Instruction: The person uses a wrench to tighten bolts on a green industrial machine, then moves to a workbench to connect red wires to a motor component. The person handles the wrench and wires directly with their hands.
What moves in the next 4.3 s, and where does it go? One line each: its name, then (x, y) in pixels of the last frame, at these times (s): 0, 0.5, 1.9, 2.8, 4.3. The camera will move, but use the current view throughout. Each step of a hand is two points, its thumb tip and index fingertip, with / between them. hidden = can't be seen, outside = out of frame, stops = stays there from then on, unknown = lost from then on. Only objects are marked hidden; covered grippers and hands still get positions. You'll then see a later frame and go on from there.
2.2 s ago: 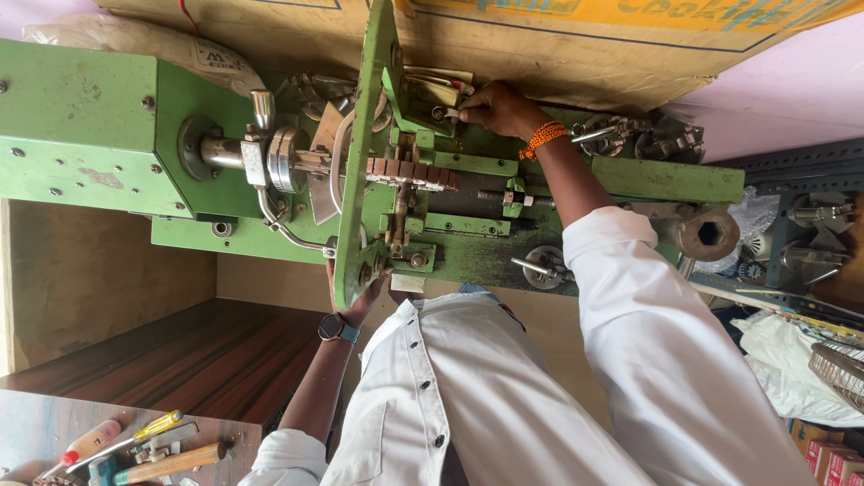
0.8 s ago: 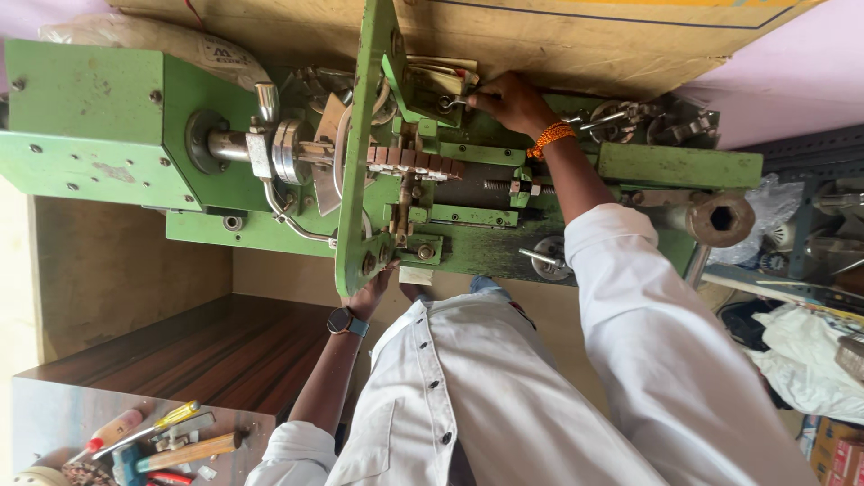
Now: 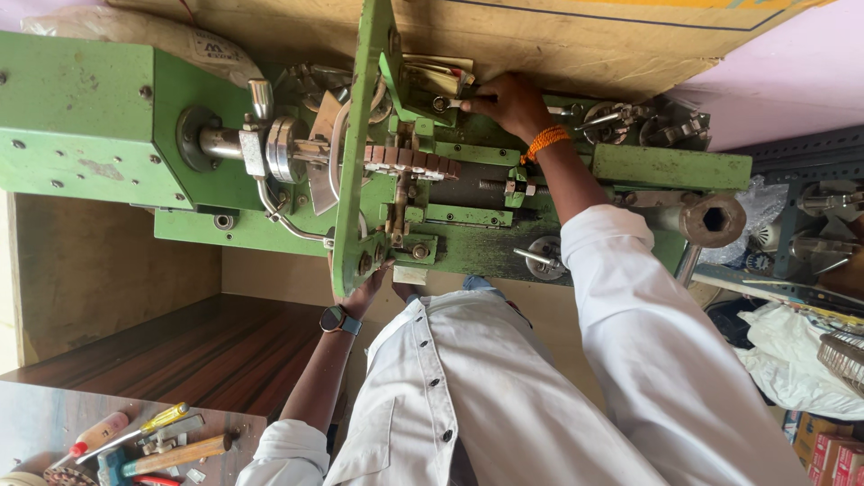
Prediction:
steel ring wrench: (466, 103) (460, 99) hidden (465, 248) (470, 239)
left hand: (395, 259)/(383, 232) (394, 259)/(382, 232) (410, 221)/(395, 203) (386, 248)/(390, 239) (386, 248)/(393, 237)
right hand: (460, 107)/(471, 107) (459, 101)/(460, 100) outside (451, 247)/(456, 249) (463, 243)/(462, 242)

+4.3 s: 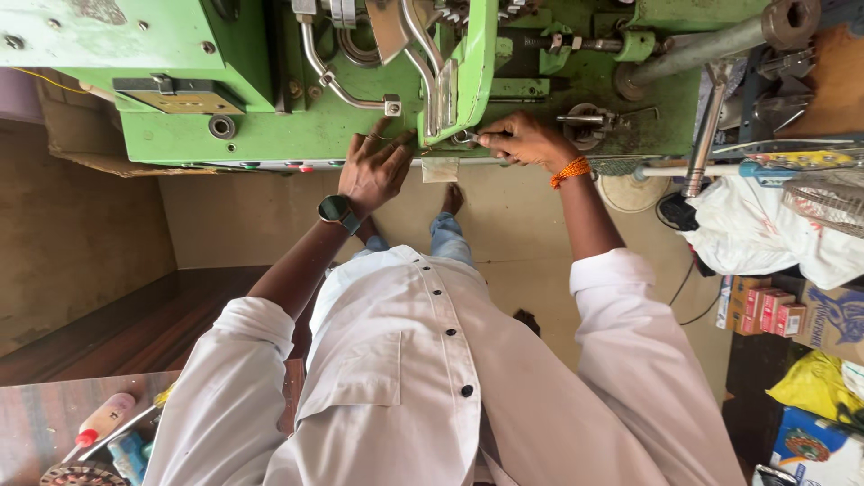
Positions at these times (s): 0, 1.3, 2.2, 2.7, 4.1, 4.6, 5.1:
steel ring wrench: (489, 136) hidden hidden hidden (487, 100) stops
round metal fixture with rod: (585, 126) (590, 124) outside outside stops
left hand: (405, 156)/(413, 141) (404, 147)/(410, 136) (395, 174)/(397, 160) (360, 172)/(360, 160) (393, 433)/(403, 479) unknown
right hand: (483, 141)/(478, 143) (573, 142)/(607, 120) outside outside (844, 292)/(836, 295) unknown

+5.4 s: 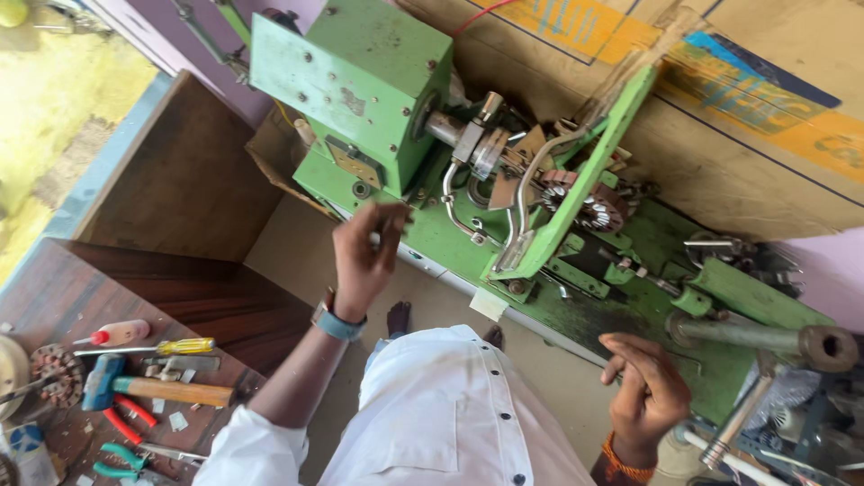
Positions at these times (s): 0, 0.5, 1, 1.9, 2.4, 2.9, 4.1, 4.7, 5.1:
curved steel winding arm: (447, 190) (447, 190) (447, 190) (447, 190) (447, 190) (447, 190) (447, 190) (447, 190) (484, 127)
left hand: (400, 221)/(411, 211) (486, 247)/(504, 234) (498, 246)/(499, 238) (533, 230)/(533, 223) (507, 172)/(512, 155) (508, 245)/(516, 219) (518, 221)/(524, 219) (504, 214)/(504, 211) (537, 58)/(531, 49)
right hand: (633, 350)/(613, 341) (601, 322)/(579, 313) (622, 305)/(601, 290) (557, 234)/(559, 216) (656, 218)/(652, 217) (612, 242)/(611, 228) (531, 235)/(546, 210) (578, 216)/(578, 215) (697, 189)/(694, 182)

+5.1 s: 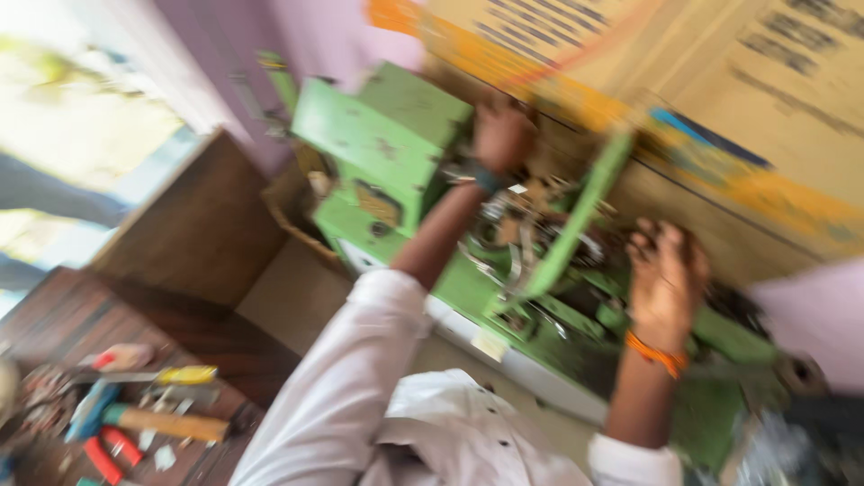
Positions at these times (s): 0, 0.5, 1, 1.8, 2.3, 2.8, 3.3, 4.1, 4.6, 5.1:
curved steel winding arm: (489, 182) (522, 156) (523, 224) (460, 220) stops
left hand: (533, 130)/(528, 123) (440, 216)/(444, 226) (540, 205)/(533, 184) (461, 296)/(480, 280) (464, 301)/(473, 281) (470, 305)/(482, 285) (472, 303)/(486, 285) (477, 298)/(496, 285) (480, 293)/(497, 286) (481, 285)/(493, 273)
right hand: (671, 235)/(668, 230) (642, 211)/(639, 210) (654, 248)/(659, 241) (610, 300)/(599, 300) (609, 290)/(602, 292) (579, 305)/(572, 306) (526, 312)/(520, 311) (534, 319)/(529, 317) (544, 353)/(540, 354) (543, 327)/(536, 302)

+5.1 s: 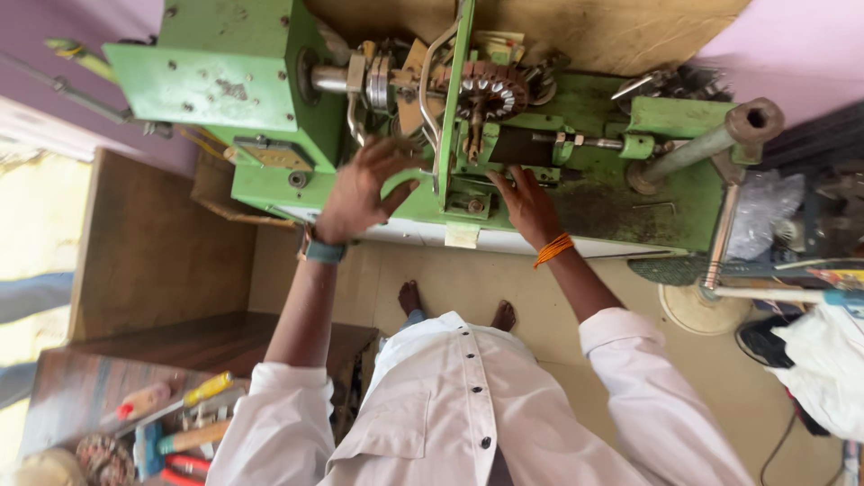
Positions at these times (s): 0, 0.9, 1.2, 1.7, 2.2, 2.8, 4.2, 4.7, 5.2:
steel ring wrench: (470, 178) (479, 232) (461, 245) (453, 245) (470, 218) (634, 153) hidden hidden (702, 218)
left hand: (416, 185)/(422, 167) (434, 163)/(453, 154) (454, 166)/(469, 168) (473, 189)/(473, 179) (471, 176)/(488, 169) (492, 191)/(481, 130) (522, 161)/(502, 134) (520, 165)/(496, 142) (483, 171)/(464, 129)
right hand: (510, 195)/(492, 174) (484, 269)/(491, 231) (469, 291)/(479, 249) (457, 292)/(474, 265) (475, 223)/(475, 217) outside/(806, 163) unknown

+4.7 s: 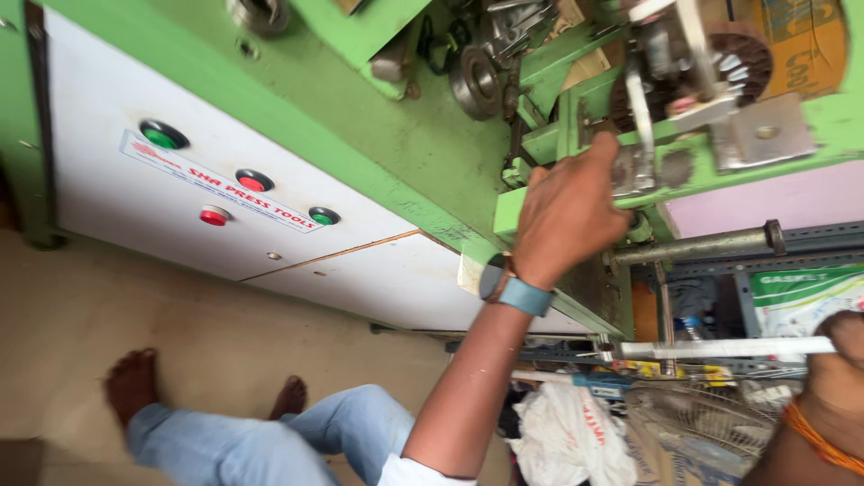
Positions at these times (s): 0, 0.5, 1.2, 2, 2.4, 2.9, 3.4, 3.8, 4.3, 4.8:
steel ring wrench: hidden (669, 310) (534, 291) (464, 315) (467, 323) (467, 326) (498, 281) (501, 288) (495, 288) (489, 284)
left hand: (616, 206)/(603, 165) (499, 198)/(488, 133) (495, 276)/(485, 267) (392, 297)/(379, 298) (401, 295)/(392, 299) (398, 261)/(387, 266) (440, 180)/(424, 206) (383, 107)/(373, 147) (340, 65)/(389, 105) (364, 100)/(367, 138)

